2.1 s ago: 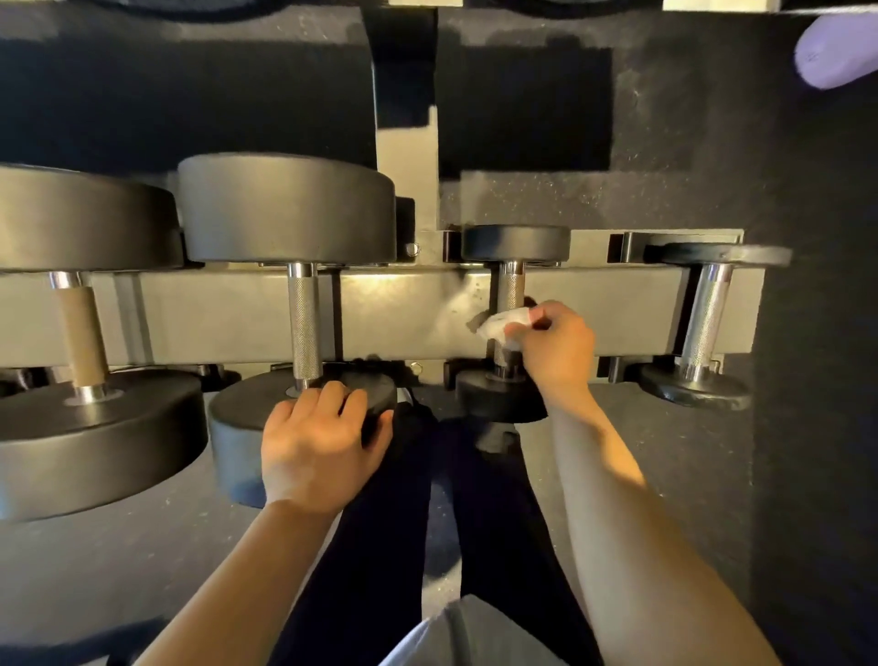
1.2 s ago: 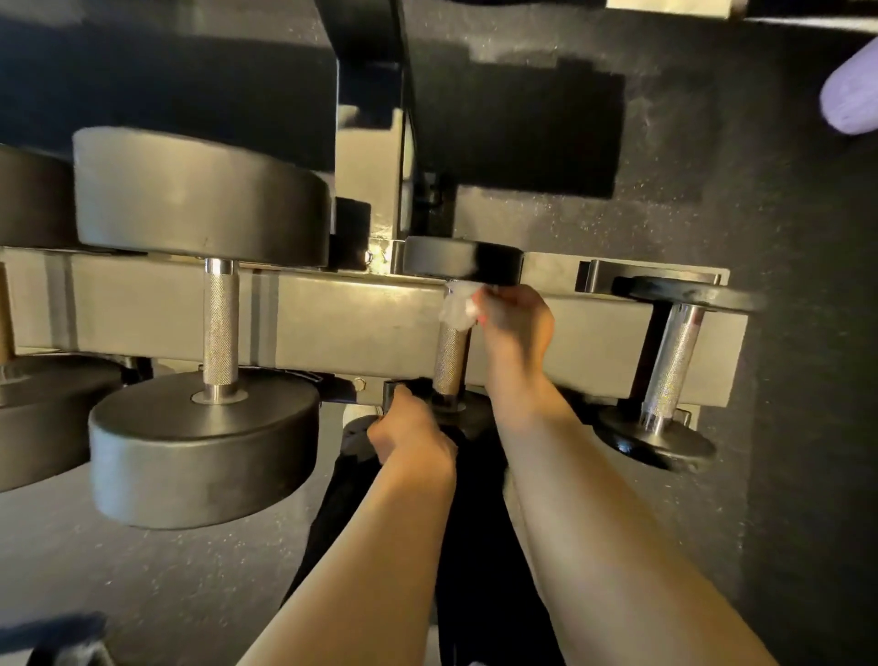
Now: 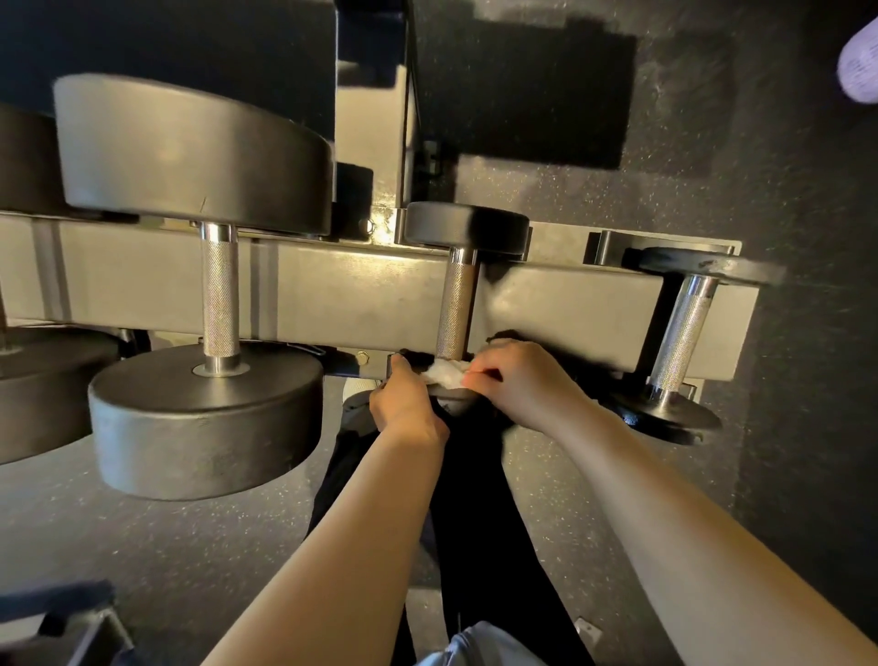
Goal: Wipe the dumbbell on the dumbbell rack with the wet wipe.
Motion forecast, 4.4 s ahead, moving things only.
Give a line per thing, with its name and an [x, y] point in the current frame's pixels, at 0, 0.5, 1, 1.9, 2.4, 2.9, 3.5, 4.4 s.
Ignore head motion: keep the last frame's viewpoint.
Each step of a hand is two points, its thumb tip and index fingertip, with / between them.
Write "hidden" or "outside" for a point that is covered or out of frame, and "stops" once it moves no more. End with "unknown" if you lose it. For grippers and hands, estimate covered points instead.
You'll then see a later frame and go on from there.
white wet wipe: [446, 373] [455, 381] [429, 374] [464, 365] [459, 362] [427, 364] [471, 358] [485, 262]
left hand: [404, 353]/[405, 375] [399, 355]/[407, 380] [400, 359]/[417, 370] [393, 364]/[402, 369] [393, 358]/[403, 371] [400, 371]/[410, 380] [396, 359]/[403, 374] [397, 364]/[412, 376]
right hand: [460, 374]/[462, 377] [484, 382]/[473, 400] [454, 379]/[441, 387] [503, 385]/[466, 375] [481, 380]/[464, 388] [447, 381]/[437, 391] [469, 373]/[471, 380] [466, 268]/[488, 277]

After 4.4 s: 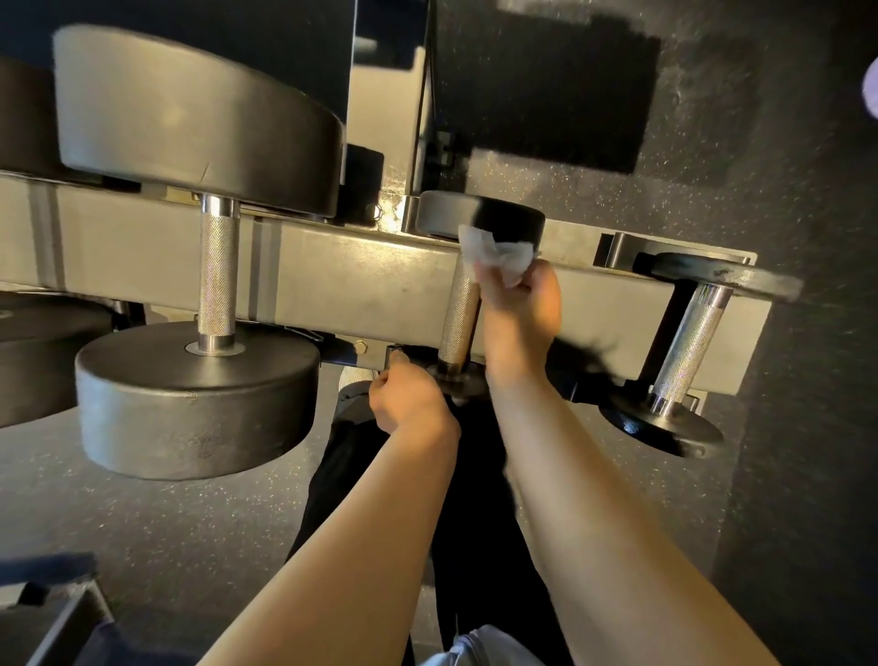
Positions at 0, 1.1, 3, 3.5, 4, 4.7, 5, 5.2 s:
white wet wipe: [494, 255] [473, 265] [482, 351] [499, 266] [469, 358] [458, 333] [458, 362] [490, 291]
right hand: [474, 260]/[497, 271] [450, 260]/[484, 257] [485, 343]/[479, 341] [488, 275]/[481, 270] [472, 349]/[472, 356] [471, 340]/[447, 326] [474, 373]/[455, 365] [507, 310]/[494, 280]

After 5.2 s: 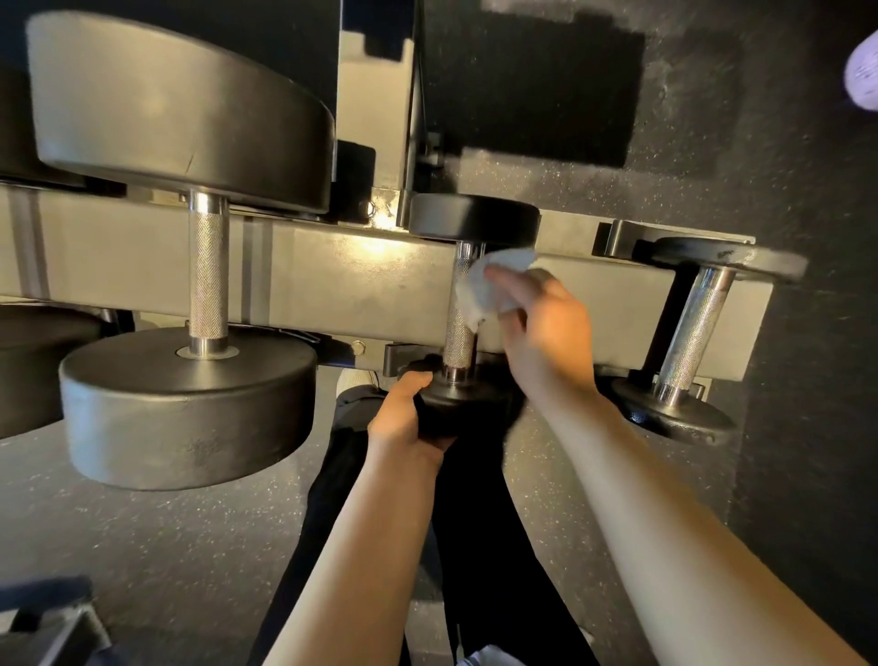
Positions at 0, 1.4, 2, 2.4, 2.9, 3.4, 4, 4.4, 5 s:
white wet wipe: [490, 282] [471, 258] [496, 260] [454, 249] [457, 292] [460, 279] [438, 291] [423, 355] [434, 349]
left hand: [441, 381]/[451, 379] [446, 380]/[463, 380] [445, 375]/[458, 372] [459, 372]/[445, 390] [449, 379]/[450, 372] [448, 373]/[448, 371] [444, 370]/[451, 370] [442, 372]/[456, 367] [421, 349]/[448, 364]
right hand: [509, 300]/[494, 270] [487, 265]/[488, 250] [479, 265]/[483, 272] [461, 242]/[464, 245] [441, 290]/[474, 307] [462, 319]/[436, 272] [462, 282]/[456, 289] [452, 377]/[448, 379] [443, 354]/[440, 346]

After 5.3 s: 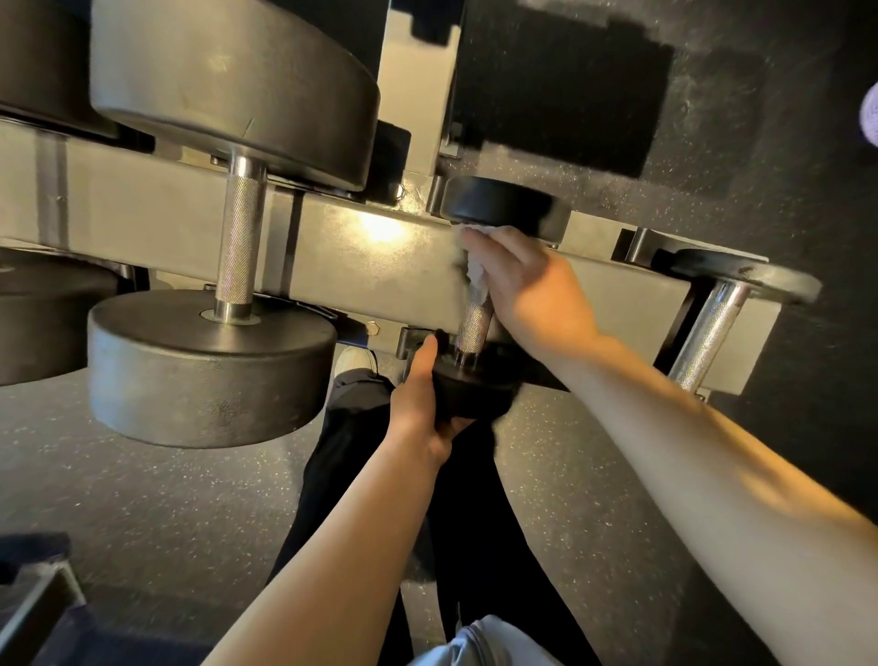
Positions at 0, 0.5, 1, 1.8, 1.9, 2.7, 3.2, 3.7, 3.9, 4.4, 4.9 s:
white wet wipe: [476, 254] [457, 345] [486, 275] [384, 421] [311, 411] hidden hidden outside hidden outside outside
left hand: [437, 338]/[457, 358] [434, 338]/[457, 354] [433, 330]/[461, 351] [375, 418]/[386, 375] [293, 398]/[287, 389] unknown
right hand: [474, 267]/[456, 245] [460, 352]/[456, 345] [503, 282]/[492, 269] [414, 367]/[395, 385] [359, 359]/[340, 379] unknown

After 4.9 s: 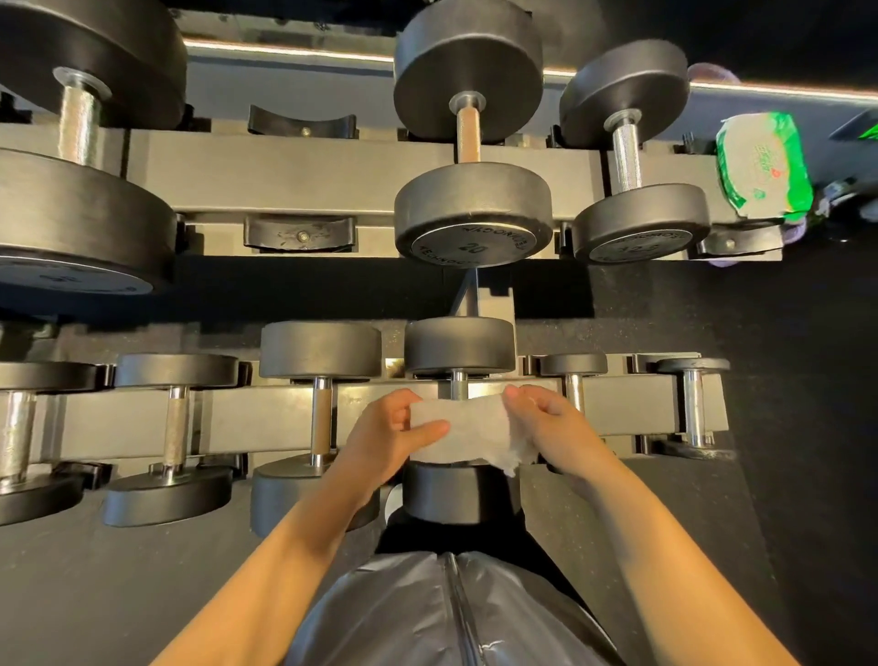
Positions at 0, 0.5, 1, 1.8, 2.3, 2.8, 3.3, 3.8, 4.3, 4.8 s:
white wet wipe: [471, 431] [494, 436] [509, 432] [485, 410] [461, 382] [472, 386] [474, 437] [470, 426] [474, 383] [472, 448]
left hand: [445, 424]/[436, 417] [469, 441]/[468, 413] [461, 441]/[464, 428] [418, 431]/[422, 448] [417, 429]/[420, 448] [419, 428]/[429, 447] [421, 426]/[426, 450] [417, 427]/[416, 448] stops
right hand: [499, 387]/[495, 420] [500, 438]/[503, 428] [514, 423]/[513, 417] [497, 398]/[503, 390] [449, 380]/[447, 375] [462, 390]/[462, 382] [471, 439]/[459, 434] [474, 427]/[463, 431] [475, 384]/[463, 389] [479, 450]/[464, 452]

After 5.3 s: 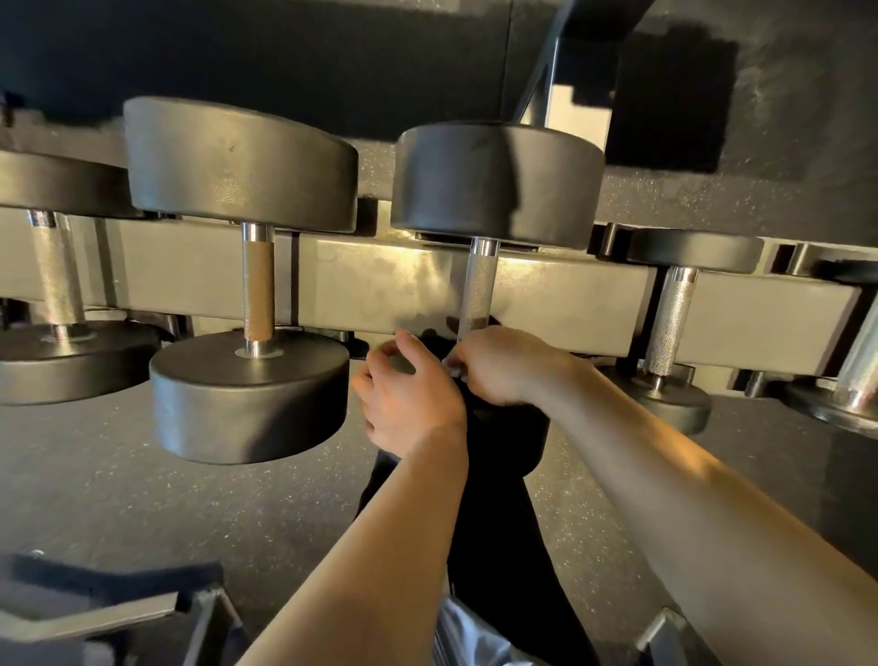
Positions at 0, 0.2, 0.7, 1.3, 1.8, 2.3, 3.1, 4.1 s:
white wet wipe: [453, 369] [450, 369] [447, 368] [505, 376] [495, 336] [492, 360] [469, 370] [478, 262]
left hand: [390, 335]/[390, 345] [385, 343]/[380, 345] [395, 367]/[375, 346] [392, 365]/[376, 371] [389, 369]/[372, 376] [388, 370]/[375, 376] [388, 367]/[374, 377] [392, 367]/[382, 375]
right hand: [459, 365]/[445, 369] [453, 362]/[458, 370] [462, 366]/[444, 364] [520, 364]/[487, 364] [502, 329]/[484, 331] [490, 359]/[470, 351] [469, 366]/[472, 376] [493, 276]/[486, 244]

